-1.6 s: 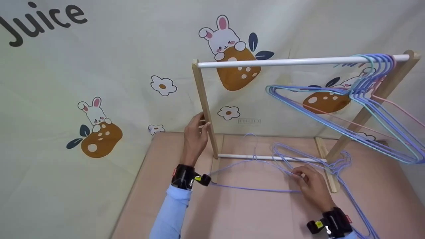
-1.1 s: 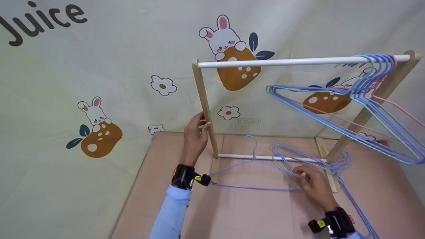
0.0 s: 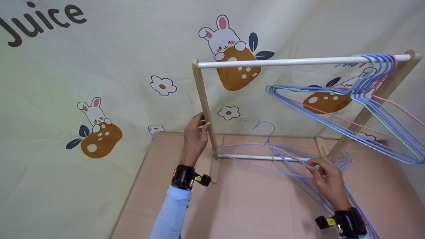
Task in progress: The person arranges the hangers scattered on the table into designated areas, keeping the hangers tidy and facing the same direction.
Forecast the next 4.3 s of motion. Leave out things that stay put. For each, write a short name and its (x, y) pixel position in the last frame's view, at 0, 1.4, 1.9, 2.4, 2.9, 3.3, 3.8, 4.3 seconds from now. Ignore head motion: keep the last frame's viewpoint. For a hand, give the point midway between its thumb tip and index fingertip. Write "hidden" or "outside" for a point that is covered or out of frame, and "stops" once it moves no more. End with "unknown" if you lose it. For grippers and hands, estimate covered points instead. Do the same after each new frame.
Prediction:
blue wire hanger: (267, 159) (289, 135) (297, 129) (311, 121) (331, 112) (331, 112) (324, 115) (326, 115)
right hand: (305, 168) (330, 156) (340, 151) (354, 143) (368, 140) (369, 140) (364, 142) (363, 145)

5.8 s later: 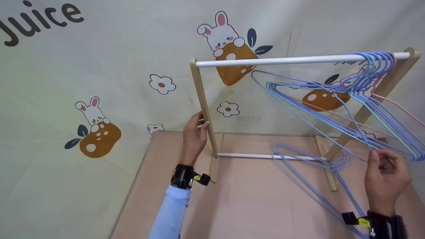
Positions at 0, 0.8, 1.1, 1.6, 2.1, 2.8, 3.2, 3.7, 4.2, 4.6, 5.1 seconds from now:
blue wire hanger: (326, 110) (345, 111) stops
blue wire hanger: (326, 184) (326, 184) (326, 184) (326, 184) (326, 184) (329, 183) (329, 182) (332, 181) (336, 182) stops
right hand: (372, 154) (353, 164) (344, 173) (341, 185) (340, 188) (340, 188) (341, 187) (344, 184) (350, 183) stops

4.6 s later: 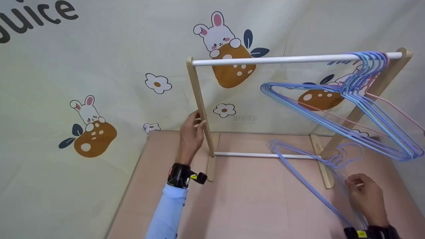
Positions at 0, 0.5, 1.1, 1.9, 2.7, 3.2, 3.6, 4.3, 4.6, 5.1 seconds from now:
blue wire hanger: (329, 182) (329, 182) (327, 180) (326, 174) (330, 157) (339, 140) (349, 119) (343, 106) (337, 116) (335, 115)
right hand: (345, 182) (344, 182) (341, 181) (343, 173) (346, 154) (360, 136) (371, 119) (364, 101) (352, 105) (352, 108)

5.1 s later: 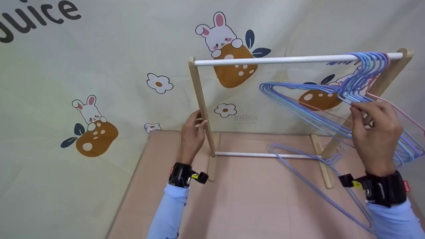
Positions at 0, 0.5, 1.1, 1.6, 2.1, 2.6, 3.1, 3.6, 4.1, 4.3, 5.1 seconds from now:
blue wire hanger: (322, 181) (322, 181) (322, 181) (322, 181) (322, 181) (322, 181) (322, 181) (323, 181) (323, 181) (325, 180) (331, 180)
right hand: (352, 108) (355, 120) (341, 138) (334, 149) (334, 156) (334, 164) (331, 169) (330, 172) (333, 171) (335, 171) (343, 175)

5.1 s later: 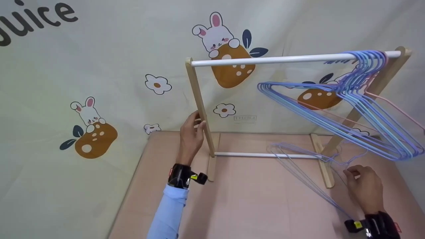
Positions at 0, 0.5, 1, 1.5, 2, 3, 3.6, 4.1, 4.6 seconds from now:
blue wire hanger: (330, 180) (328, 180) (326, 177) (323, 176) (320, 173) (322, 160) (331, 150) (334, 141) (341, 127)
right hand: (343, 174) (341, 173) (335, 171) (331, 169) (330, 166) (333, 152) (344, 142) (349, 131) (357, 116)

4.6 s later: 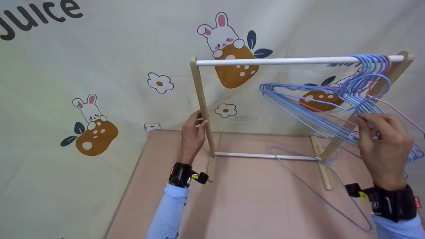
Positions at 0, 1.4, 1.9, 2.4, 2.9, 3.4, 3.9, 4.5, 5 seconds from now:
blue wire hanger: (343, 129) (335, 116) stops
right hand: (359, 119) (346, 100) (342, 104) (345, 112) (332, 126) (318, 142) (318, 152) (328, 159) (332, 169)

